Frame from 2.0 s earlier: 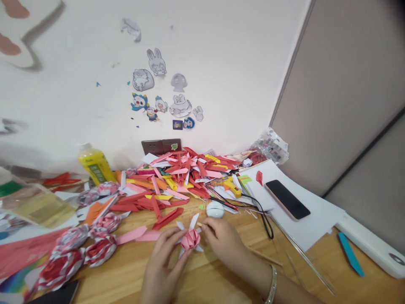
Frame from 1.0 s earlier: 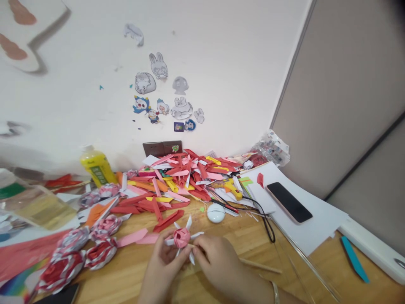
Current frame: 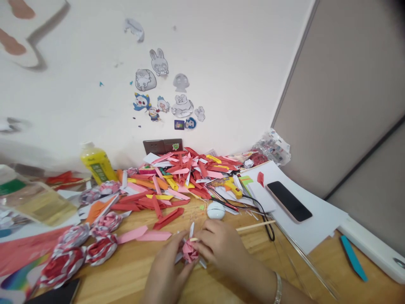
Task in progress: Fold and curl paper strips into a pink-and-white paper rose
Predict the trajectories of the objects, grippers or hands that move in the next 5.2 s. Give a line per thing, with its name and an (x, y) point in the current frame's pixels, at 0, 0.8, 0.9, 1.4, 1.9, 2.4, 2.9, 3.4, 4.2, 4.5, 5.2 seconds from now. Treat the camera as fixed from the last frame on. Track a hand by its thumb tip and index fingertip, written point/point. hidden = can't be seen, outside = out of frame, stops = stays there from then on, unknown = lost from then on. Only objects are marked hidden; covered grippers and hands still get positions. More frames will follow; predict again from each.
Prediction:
thin wooden stick: (233, 231) (237, 237) (238, 237) (239, 237) (233, 237) (230, 238) stops
right hand: (191, 242)/(195, 242) (194, 245)/(196, 247) (196, 245)/(195, 246) (198, 244)/(202, 249) (195, 240)/(198, 244) (195, 245)/(195, 246) (195, 245)/(198, 248) (196, 245)/(198, 247) (196, 242)/(197, 244) (194, 246)/(195, 247) (192, 242)/(196, 250)

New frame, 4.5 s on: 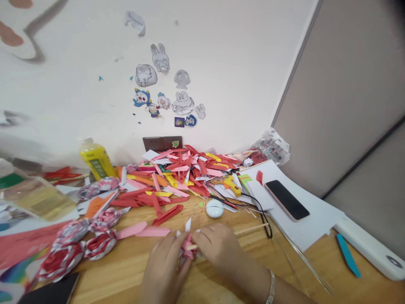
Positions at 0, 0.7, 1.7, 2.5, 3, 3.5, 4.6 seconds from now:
pink-and-white paper rose: (189, 247) (190, 246) (190, 247) (184, 238) (191, 243) (191, 243) (189, 239)
thin wooden stick: (229, 236) (228, 235) (230, 236) (234, 237) (232, 227) (232, 221) (230, 227)
left hand: (188, 249)/(190, 235) (188, 248)/(190, 236) (188, 251)/(189, 235) (191, 244)/(187, 227) (193, 249)/(194, 231) (192, 249)/(195, 229) (194, 245)/(191, 226)
right hand: (193, 242)/(194, 243) (191, 238)/(194, 246) (194, 241)/(195, 244) (199, 228)/(196, 224) (196, 235)/(197, 241) (191, 241)/(199, 240) (193, 238)/(190, 241)

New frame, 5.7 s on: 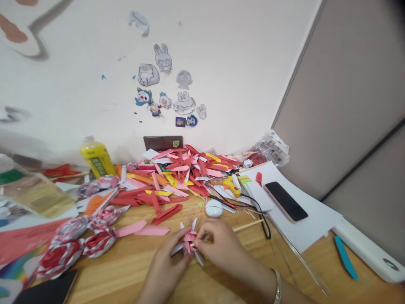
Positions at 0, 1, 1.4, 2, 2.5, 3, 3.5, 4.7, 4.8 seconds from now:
right hand: (198, 241)/(197, 246) (200, 247)/(196, 253) (200, 248)/(198, 256) (197, 242)/(197, 252) (196, 243)/(195, 253) (197, 245)/(196, 253) (196, 245)/(198, 250) (200, 245)/(200, 256) (200, 244)/(200, 256)

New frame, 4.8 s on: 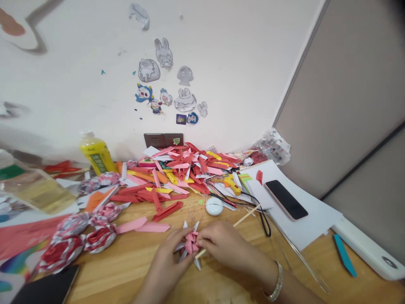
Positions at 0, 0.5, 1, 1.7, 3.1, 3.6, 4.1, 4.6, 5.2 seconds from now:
pink-and-white paper rose: (192, 243) (192, 243) (192, 243) (191, 242) (189, 237) (192, 242) (189, 232) (192, 234) (192, 246)
thin wooden stick: (227, 231) (228, 232) (228, 233) (228, 233) (237, 223) (233, 223) (236, 224) (238, 227) (232, 227)
left hand: (194, 249)/(196, 230) (196, 251)/(196, 232) (195, 250)/(196, 231) (195, 250)/(196, 230) (193, 245)/(191, 228) (188, 249)/(196, 231) (191, 243)/(188, 223) (189, 242)/(192, 227) (193, 252)/(195, 232)
right hand: (200, 240)/(201, 252) (201, 245)/(200, 252) (201, 242)/(202, 255) (200, 245)/(198, 253) (208, 212)/(210, 226) (198, 235)/(196, 237) (201, 227)/(201, 231) (200, 229)/(201, 234) (194, 240)/(198, 239)

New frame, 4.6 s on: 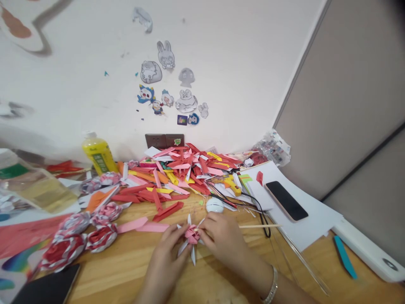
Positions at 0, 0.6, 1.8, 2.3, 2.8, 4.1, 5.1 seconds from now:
pink-and-white paper rose: (192, 234) (192, 246) (189, 243) stops
left hand: (190, 242)/(193, 227) (193, 252)/(195, 232) (189, 244)/(192, 232) stops
right hand: (200, 229)/(201, 234) (195, 240)/(198, 240) (194, 240)/(195, 245) (196, 238)/(199, 246) (198, 240)/(197, 245) (196, 238)/(198, 241) (196, 236)/(200, 244)

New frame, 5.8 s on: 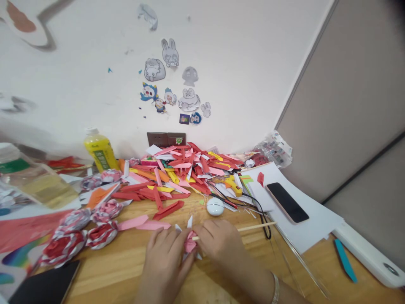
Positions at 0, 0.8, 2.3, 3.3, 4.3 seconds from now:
pink-and-white paper rose: (190, 241) (190, 241) (191, 241) (191, 241) (196, 231)
left hand: (191, 243)/(192, 231) (190, 244)/(192, 232) (191, 242)/(192, 231) (191, 242)/(192, 231) (193, 243)/(192, 222)
right hand: (196, 233)/(199, 238) (197, 235)/(198, 241) (196, 233)/(201, 241) (196, 234)/(195, 235) (206, 224)/(198, 225)

